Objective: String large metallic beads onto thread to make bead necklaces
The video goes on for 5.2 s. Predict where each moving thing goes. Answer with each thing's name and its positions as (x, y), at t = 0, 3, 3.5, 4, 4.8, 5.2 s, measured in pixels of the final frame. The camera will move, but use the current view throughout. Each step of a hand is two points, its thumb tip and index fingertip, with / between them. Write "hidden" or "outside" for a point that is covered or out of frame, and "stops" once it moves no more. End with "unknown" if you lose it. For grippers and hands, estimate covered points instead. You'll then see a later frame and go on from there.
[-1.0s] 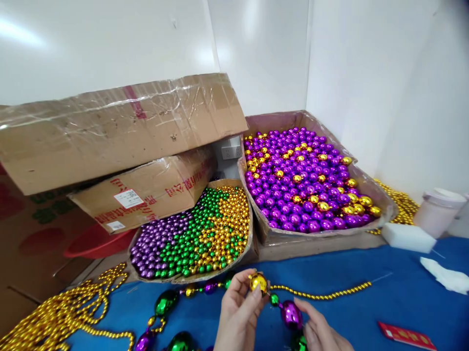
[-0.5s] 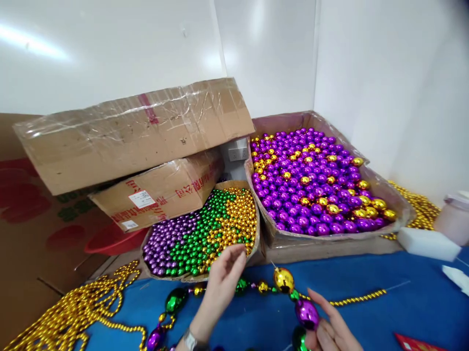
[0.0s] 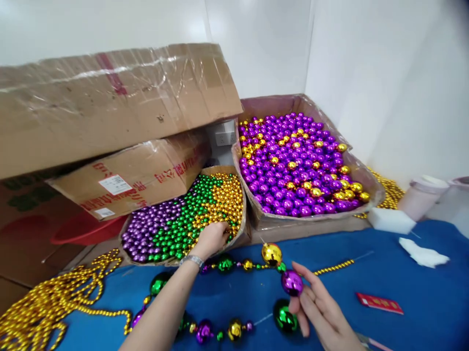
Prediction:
multicolored bead necklace strand: (227, 265) hidden hidden (236, 330) (288, 323) (290, 333)
large gold bead: (271, 254) hidden hidden (247, 271) (308, 297) (313, 298)
small light purple bead: hidden (219, 250) (225, 252) (229, 256) (306, 291) (303, 296)
long beading needle: (262, 240) hidden hidden (236, 261) (284, 261) (312, 261)
left hand: (232, 235)/(230, 233) (219, 248)/(219, 243) (224, 250)/(226, 244) (228, 252)/(234, 247) (311, 262)/(313, 267) (303, 249)/(304, 245)

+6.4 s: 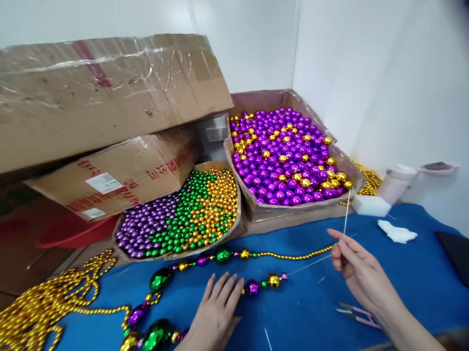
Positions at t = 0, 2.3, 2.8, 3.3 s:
multicolored bead necklace strand: (176, 336) (222, 321) (223, 324) (219, 329)
long beading needle: (347, 212) (275, 241) (280, 244) (263, 258)
right hand: (340, 241)/(331, 231) (294, 290)/(281, 268) (294, 286)/(282, 268) (289, 307)/(274, 283)

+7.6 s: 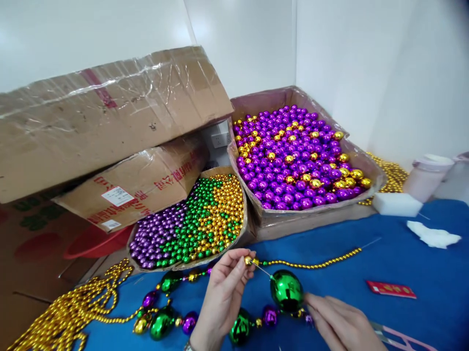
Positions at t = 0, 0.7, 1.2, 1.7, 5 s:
multicolored bead necklace strand: (241, 327) (242, 319) (243, 314) (241, 321) hidden
large green bead: (287, 291) (318, 292) (332, 292) (315, 275) (315, 275)
small gold bead: (248, 260) (304, 279) (317, 277) (329, 275) (329, 275)
long beading needle: (264, 271) hidden hidden (383, 218) hidden
left hand: (245, 259)/(247, 253) (303, 276)/(305, 278) (312, 263)/(314, 259) (288, 295)/(294, 278) (235, 226)/(232, 229)
right hand: (319, 313)/(302, 308) (331, 304)/(319, 302) (324, 285)/(311, 281) (381, 244)/(365, 241) unknown

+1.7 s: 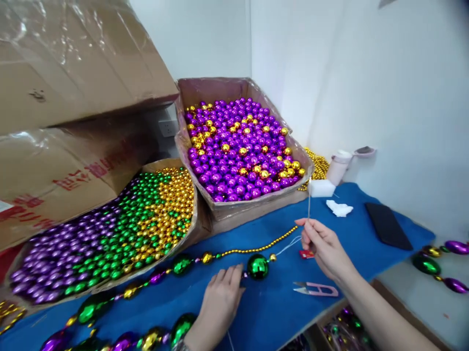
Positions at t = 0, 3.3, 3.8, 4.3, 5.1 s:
multicolored bead necklace strand: (183, 330) hidden hidden (192, 324) (181, 329)
large purple bead: hidden hidden hidden (248, 275) (264, 291)
small green bead: hidden hidden (204, 240) (210, 242) (273, 281)
long beading needle: (309, 203) hidden hidden (225, 261) (270, 266)
left hand: (238, 286)/(244, 267) (183, 227)/(180, 231) (201, 241)/(203, 236) (206, 242)/(207, 238) (275, 286)/(282, 280)

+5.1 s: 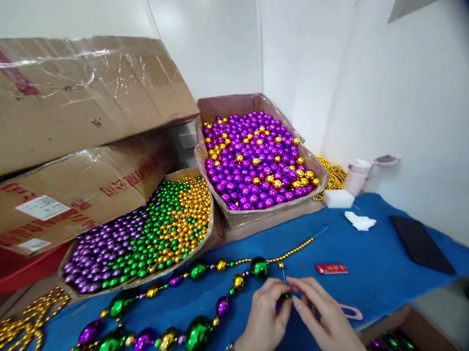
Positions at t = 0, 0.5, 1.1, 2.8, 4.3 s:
multicolored bead necklace strand: (199, 332) (202, 323) (222, 263) (188, 324) (160, 293)
large green bead: (259, 267) (259, 267) hidden hidden (237, 324)
large purple bead: (279, 304) (277, 287) (275, 265) (252, 300) (233, 309)
long beading needle: (284, 277) (340, 228) hidden (343, 251) (343, 251)
left hand: (290, 300)/(297, 294) (289, 278)/(293, 287) (277, 250)/(277, 259) (257, 261)/(258, 275) (250, 276)/(249, 278)
right hand: (299, 302)/(289, 286) (333, 235)/(328, 237) (326, 234)/(324, 227) (214, 278)/(209, 270) (260, 329)/(269, 334)

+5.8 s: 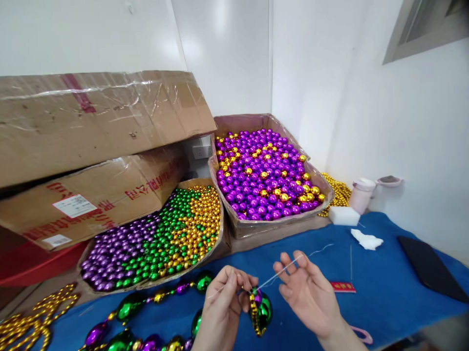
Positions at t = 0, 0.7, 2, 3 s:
multicolored bead necklace strand: (182, 290) (179, 294) (192, 349) (233, 334)
large green bead: (262, 308) (262, 288) (216, 242) hidden
small green bead: (254, 292) hidden (210, 190) hidden
left hand: (236, 270)/(241, 287) (246, 257)/(251, 270) (189, 156)/(181, 183) (261, 261)/(268, 268)
right hand: (303, 255)/(294, 269) (290, 247)/(282, 248) (234, 190)/(258, 201) (266, 269)/(255, 268)

